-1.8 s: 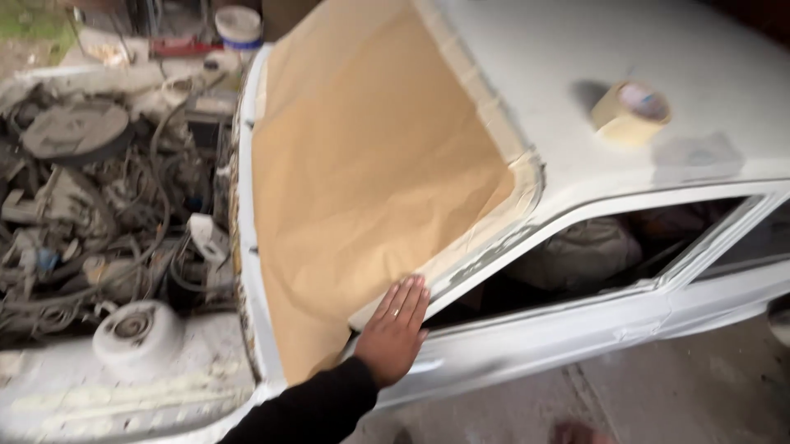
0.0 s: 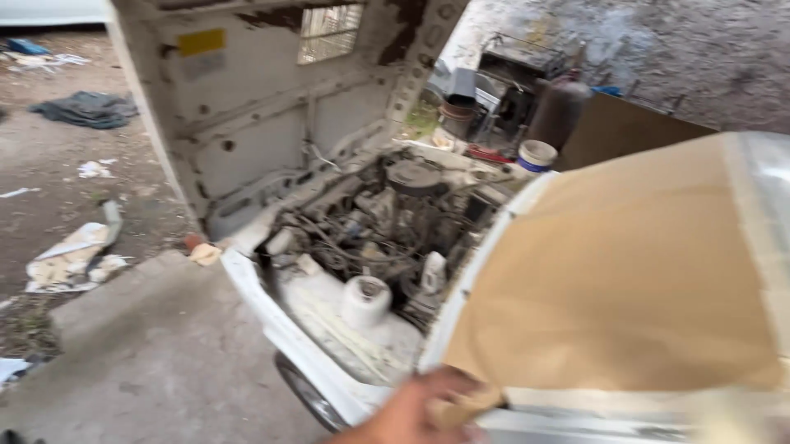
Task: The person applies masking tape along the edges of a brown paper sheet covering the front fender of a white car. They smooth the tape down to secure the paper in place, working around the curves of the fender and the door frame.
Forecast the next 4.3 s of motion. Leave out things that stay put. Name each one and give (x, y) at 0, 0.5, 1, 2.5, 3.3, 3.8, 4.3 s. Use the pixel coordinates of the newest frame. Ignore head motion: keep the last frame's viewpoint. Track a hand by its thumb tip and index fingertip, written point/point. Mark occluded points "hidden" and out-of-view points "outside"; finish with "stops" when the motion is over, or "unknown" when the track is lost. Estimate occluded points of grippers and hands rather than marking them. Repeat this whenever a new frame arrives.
roll of masking tape: (733, 421) (546, 393) (382, 369) (406, 283) (391, 261) stops
torn strip of masking tape: hidden hidden hidden (282, 281) hidden hidden outside
brown paper sheet: (617, 271) (617, 271) (617, 271) (617, 271) (617, 271) (617, 271) (522, 327)

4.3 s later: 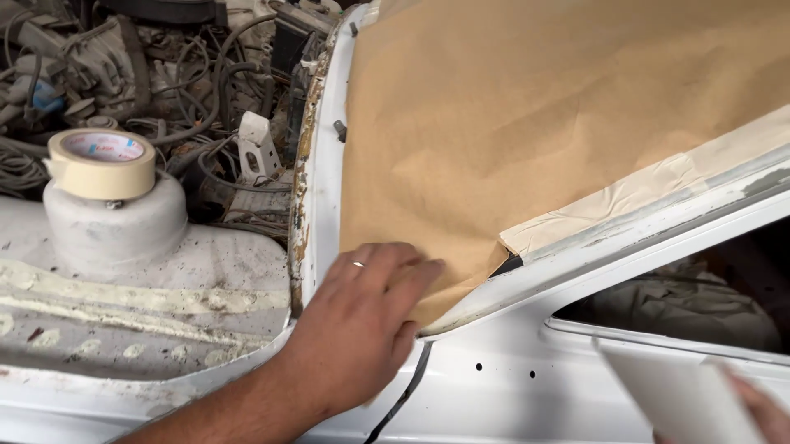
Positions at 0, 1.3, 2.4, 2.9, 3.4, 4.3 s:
torn strip of masking tape: (673, 395) (520, 348) (509, 357) (500, 388) (481, 372) (617, 415)
brown paper sheet: (531, 111) (466, 113) (466, 113) (466, 113) (466, 113) (486, 110)
left hand: (401, 322)/(435, 270) (458, 410)/(438, 329) (437, 406)/(442, 324) (438, 435)/(441, 357) (418, 392)/(407, 358) (380, 314)/(402, 292)
right hand: (615, 432)/(678, 352) (532, 356)/(557, 308) (513, 363)/(520, 320) (533, 380)/(533, 355) (510, 379)/(524, 361) (618, 415)/(661, 389)

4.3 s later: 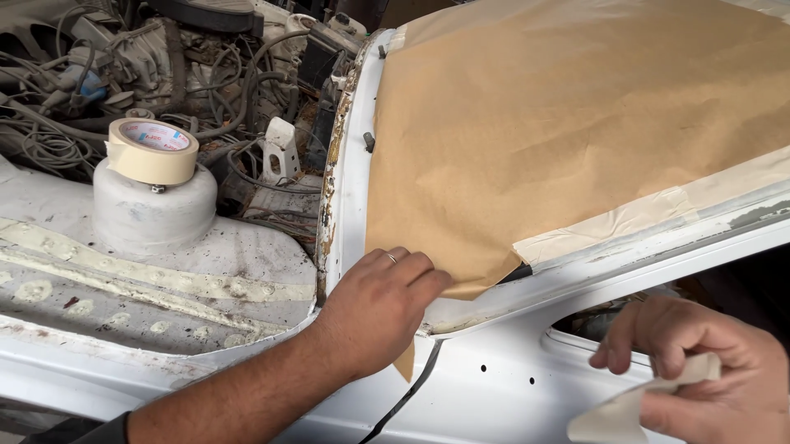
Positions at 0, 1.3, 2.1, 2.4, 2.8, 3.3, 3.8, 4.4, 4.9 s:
torn strip of masking tape: (636, 401) (620, 385) (635, 394) (636, 395) (631, 397) (632, 398) (632, 395) (630, 397) (580, 369)
brown paper sheet: (555, 123) (574, 106) (583, 103) (590, 100) (582, 105) (581, 102) (582, 99) (579, 101) (592, 109)
left hand: (417, 304)/(438, 285) (436, 316)/(423, 288) (470, 274)/(493, 259) (491, 274)/(501, 259) (495, 281)/(499, 271) (498, 289)/(504, 278) (444, 287)/(476, 273) (454, 308)/(453, 277) (454, 296)/(455, 294)
right hand: (637, 400)/(675, 379) (608, 384)/(662, 375) (621, 395)/(678, 386) (622, 395)/(681, 387) (621, 402)/(677, 392) (616, 403)/(675, 392) (617, 393)/(671, 388) (619, 396)/(670, 388) (575, 370)/(601, 347)

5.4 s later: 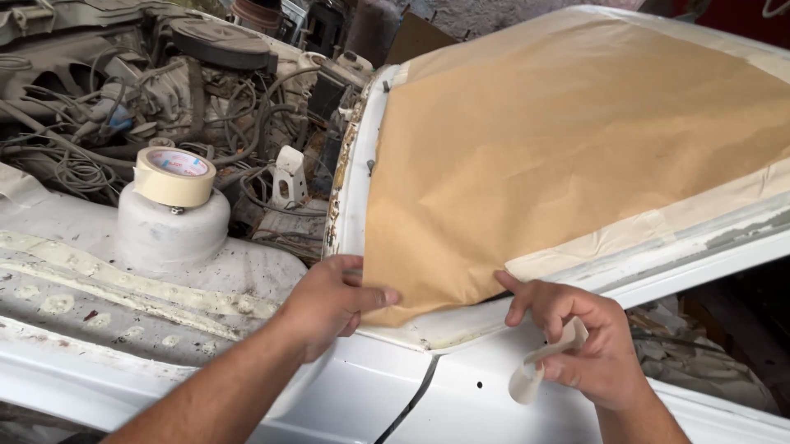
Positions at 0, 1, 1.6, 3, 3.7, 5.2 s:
torn strip of masking tape: (543, 359) (535, 355) (534, 354) (533, 357) (515, 363) (513, 381)
brown paper sheet: (555, 142) (556, 136) (550, 136) (549, 139) (540, 137) (551, 138)
left hand: (390, 295)/(370, 274) (383, 288)/(391, 266) (390, 290)/(359, 256) (412, 290)/(428, 274) (411, 298)/(428, 276) (453, 330)/(482, 296)
right hand: (539, 367)/(563, 343) (531, 365)/(556, 341) (529, 366)/(558, 340) (525, 373)/(552, 344) (509, 385)/(542, 349) (507, 403)/(539, 362)

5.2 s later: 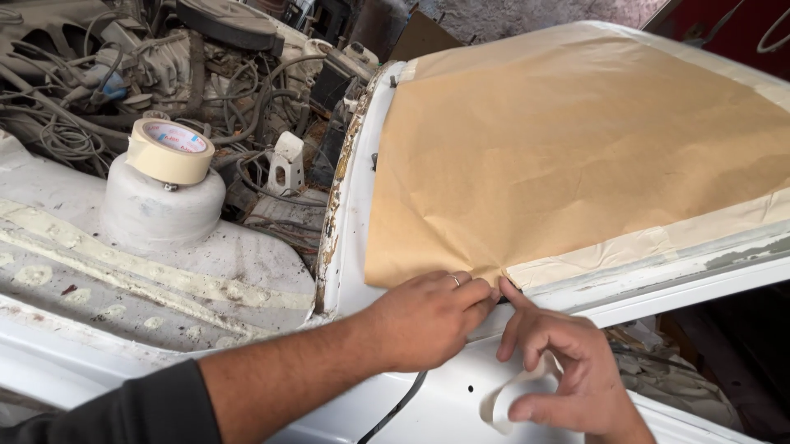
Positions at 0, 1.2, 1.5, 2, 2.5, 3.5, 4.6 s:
torn strip of masking tape: (516, 388) (554, 379) (564, 334) (485, 347) (504, 330) (498, 344) (501, 354)
left hand: (454, 333)/(485, 301) (480, 300)/(500, 279) (435, 296)/(465, 275) (405, 305)/(437, 287) (422, 319)/(442, 298) (439, 303)/(443, 273) (424, 307)/(444, 286)
right hand: (510, 410)/(542, 370) (559, 405)/(570, 366) (558, 361)/(584, 319) (483, 402)/(500, 333) (502, 329)/(527, 320) (490, 347)/(515, 327) (489, 351)/(517, 337)

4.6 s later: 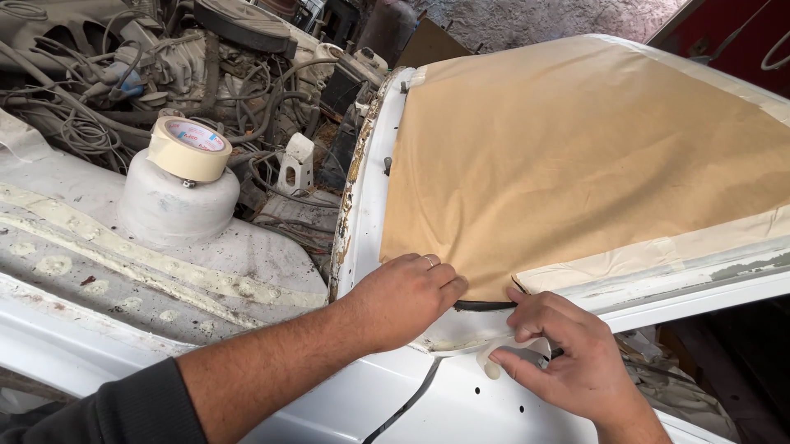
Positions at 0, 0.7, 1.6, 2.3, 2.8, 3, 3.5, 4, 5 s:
torn strip of masking tape: (509, 354) (541, 349) (491, 311) (487, 338) (488, 323) (491, 325) (492, 311) (496, 296) (496, 294)
brown paper sheet: (574, 158) (564, 149) (559, 149) (561, 151) (561, 149) (564, 151) (560, 148) stops
left hand: (433, 306)/(453, 287) (434, 312)/(451, 303) (451, 319)/(452, 292) (445, 350)/(444, 314) (451, 351)/(442, 315) (464, 365)/(446, 317) (452, 324)/(442, 308) (456, 309)/(440, 293) (451, 307)/(439, 296)
right hand: (497, 351)/(525, 339) (538, 345)/(565, 336) (513, 323)/(524, 289) (512, 349)/(536, 335) (514, 329)/(536, 308) (512, 331)/(534, 312) (524, 320)/(538, 290) (529, 303)/(554, 279) (528, 301)/(551, 290)

